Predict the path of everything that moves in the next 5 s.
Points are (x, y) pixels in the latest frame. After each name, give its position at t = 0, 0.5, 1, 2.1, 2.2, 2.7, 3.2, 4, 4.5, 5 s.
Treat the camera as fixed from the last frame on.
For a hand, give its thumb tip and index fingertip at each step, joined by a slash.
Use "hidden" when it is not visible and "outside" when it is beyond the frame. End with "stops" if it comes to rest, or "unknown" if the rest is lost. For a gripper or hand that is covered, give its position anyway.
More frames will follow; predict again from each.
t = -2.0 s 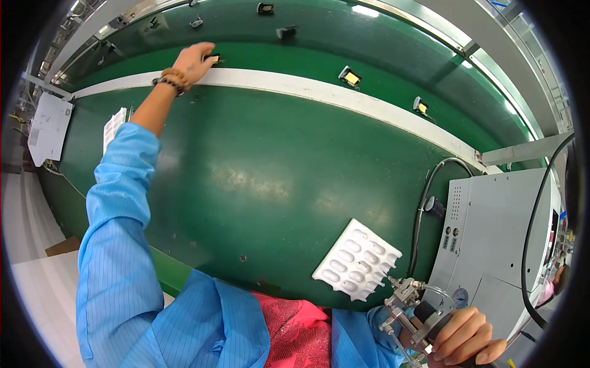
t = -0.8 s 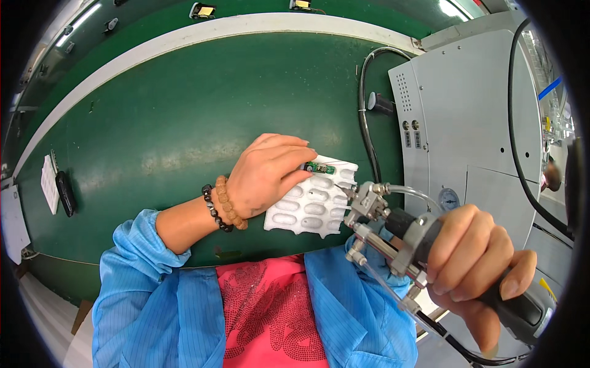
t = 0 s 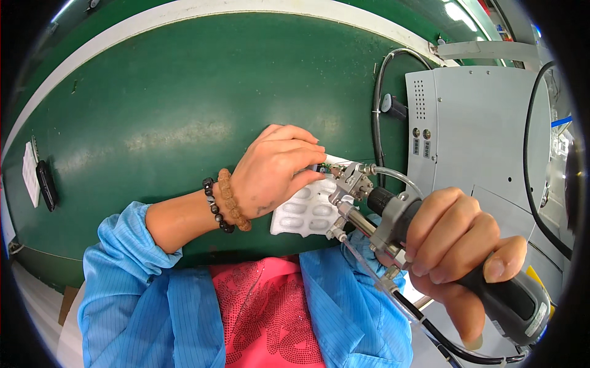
electric screwdriver with screw feeder: (406, 221) (402, 207) (449, 279) (445, 271) (444, 274) (420, 237) (412, 218) (456, 271) (448, 275) (441, 270)
small circuit board module: outside outside outside (321, 121) (342, 170) (334, 172) (326, 167) (324, 162) hidden hidden
left hand: (315, 179)/(321, 159) (314, 179)/(321, 159) (322, 173)/(323, 150) (272, 117)/(292, 93) (304, 166)/(323, 143) (312, 179)/(325, 160) (312, 175)/(323, 157) (317, 174)/(322, 152) (399, 84)/(408, 55) outside
right hand: (449, 352)/(495, 274) (463, 333)/(497, 254) (478, 356)/(505, 324) (468, 364)/(505, 327) (469, 365)/(504, 332) (453, 354)/(498, 291) (461, 344)/(503, 266) (489, 360)/(519, 323) (481, 350)/(510, 312) (480, 353)/(506, 321)

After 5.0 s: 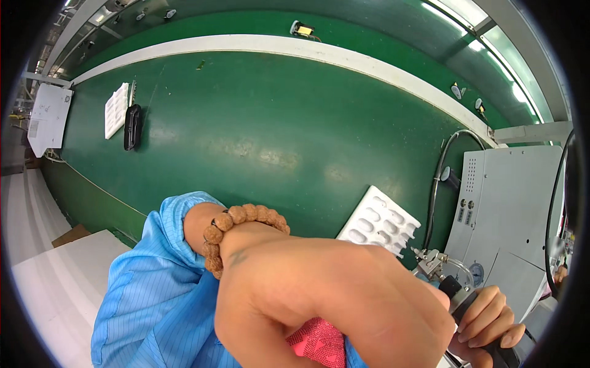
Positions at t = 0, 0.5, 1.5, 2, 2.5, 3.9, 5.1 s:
small circuit board module: (302, 30) (302, 30) (302, 30) (302, 30) (302, 30) (302, 30) (415, 215)
left hand: outside outside outside (391, 307)/(419, 296) (339, 170)/(352, 157) (204, 42)/(198, 35) (380, 214)/(397, 205)
right hand: outside/(510, 344) outside/(512, 341) outside/(512, 341) outside/(511, 340) outside/(512, 337) outside/(509, 332) outside/(507, 345)

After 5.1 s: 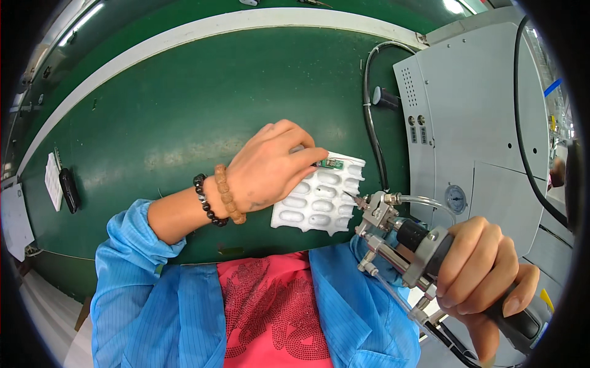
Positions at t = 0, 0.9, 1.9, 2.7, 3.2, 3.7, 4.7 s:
electric screwdriver with screw feeder: (431, 253) (376, 183) (447, 260) (433, 247) (431, 239) (394, 192) (365, 174)
small circuit board module: (327, 164) (308, 152) (206, 78) hidden hidden hidden hidden
small circuit board module: (144, 28) (144, 28) (144, 28) outside (342, 155) (311, 141) (297, 141)
left hand: (311, 170)/(324, 153) (308, 175)/(316, 156) (247, 113)/(246, 94) (225, 19)/(225, 7) (313, 176)/(325, 157) (312, 177)/(321, 157) (310, 176)/(321, 156)
right hand: (482, 367)/(517, 318) (448, 333)/(481, 216) outside/(523, 321) (472, 356)/(509, 308) (472, 367)/(519, 303) (455, 340)/(498, 230) (428, 332)/(468, 211)

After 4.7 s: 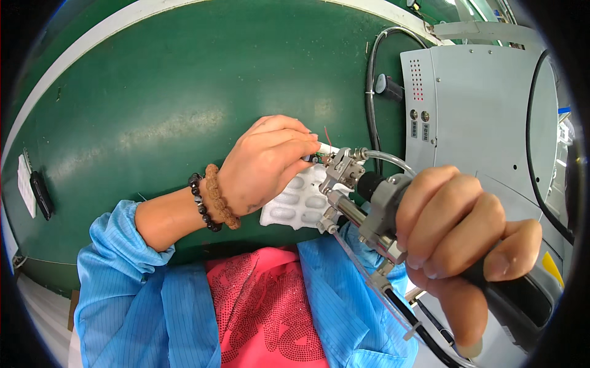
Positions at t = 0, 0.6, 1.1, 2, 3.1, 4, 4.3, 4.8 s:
electric screwdriver with screw feeder: (395, 204) (451, 277) (442, 282) (443, 267) (404, 217) (446, 277) (433, 267) (427, 263)
small circuit board module: (318, 158) (292, 146) hidden hidden hidden hidden hidden hidden
small circuit board module: outside outside outside (339, 167) (324, 163) hidden hidden hidden
left hand: (304, 169)/(318, 147) (278, 142)/(279, 112) outside (314, 164)/(327, 142) (306, 169)/(318, 150) outside (93, 165)/(92, 157) (78, 185)/(78, 179)
right hand: (439, 355)/(495, 276) (479, 363)/(510, 337) (466, 361)/(500, 325) (456, 360)/(496, 320) (450, 346)/(492, 266) (467, 353)/(499, 310) (457, 355)/(496, 309) (472, 347)/(504, 311)

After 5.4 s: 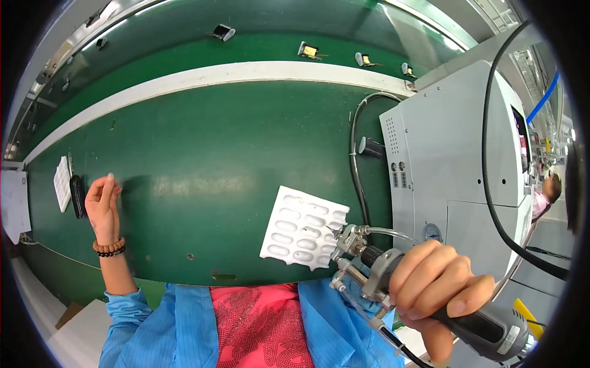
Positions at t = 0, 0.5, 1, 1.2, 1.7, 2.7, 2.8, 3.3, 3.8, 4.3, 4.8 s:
electric screwdriver with screw feeder: (389, 271) (395, 273) (393, 275) (392, 274) (398, 258) (403, 259) (404, 264) (383, 258) (349, 230) (338, 221) (407, 282)
small circuit board module: (309, 51) (309, 51) (309, 51) (309, 51) (309, 51) (299, 115) (317, 166) (318, 209) (306, 207) stops
left hand: (110, 182)/(110, 179) (105, 162)/(106, 159) (106, 142)/(102, 123) (136, 93)/(134, 93) (245, 42)/(246, 38) (271, 120)/(291, 86) (283, 169)/(305, 135) (301, 215)/(308, 201) (301, 221)/(309, 205) (301, 221)/(308, 205) (299, 219)/(304, 203)
right hand: (430, 348)/(450, 308) (426, 361)/(456, 304) (425, 361)/(454, 306) (432, 350)/(452, 307) (435, 348)/(462, 295) (442, 350)/(465, 300) (451, 347)/(466, 307) (422, 355)/(453, 301) (392, 349)/(418, 260) (376, 337)/(401, 249) outside/(480, 328)

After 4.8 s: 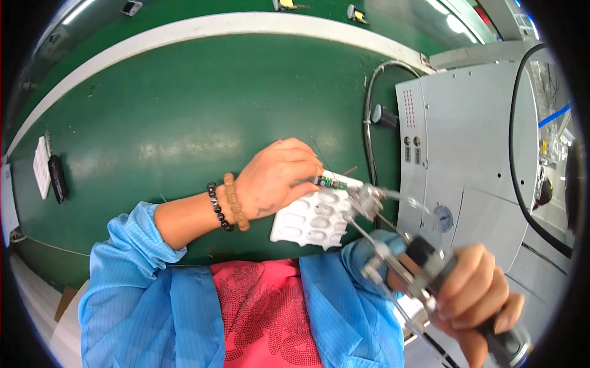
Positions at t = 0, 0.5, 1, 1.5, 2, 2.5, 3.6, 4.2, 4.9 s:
electric screwdriver with screw feeder: (435, 269) (429, 264) (431, 256) (426, 263) (393, 223) (386, 214) (428, 258) (429, 252) (415, 246)
small circuit board module: (330, 182) outside stops
small circuit board module: (284, 4) (284, 4) (285, 2) (335, 185) (324, 185) (324, 184) outside outside outside
small circuit board module: (356, 14) (356, 14) (356, 14) (356, 14) (356, 14) (356, 14) (356, 14) outside (325, 180)
left hand: (308, 188)/(314, 172) outside (275, 17)/(278, 4) (314, 192)/(325, 177) (310, 193)/(318, 176) (312, 194)/(320, 177) outside (281, 7)/outside (310, 189)/(322, 171)
right hand: (469, 351)/(495, 316) (451, 346)/(479, 303) (455, 349)/(487, 299) (458, 343)/(480, 309) (432, 340)/(469, 269) (428, 331)/(462, 255) (449, 353)/(476, 299) (457, 357)/(484, 302) (450, 352)/(483, 293)

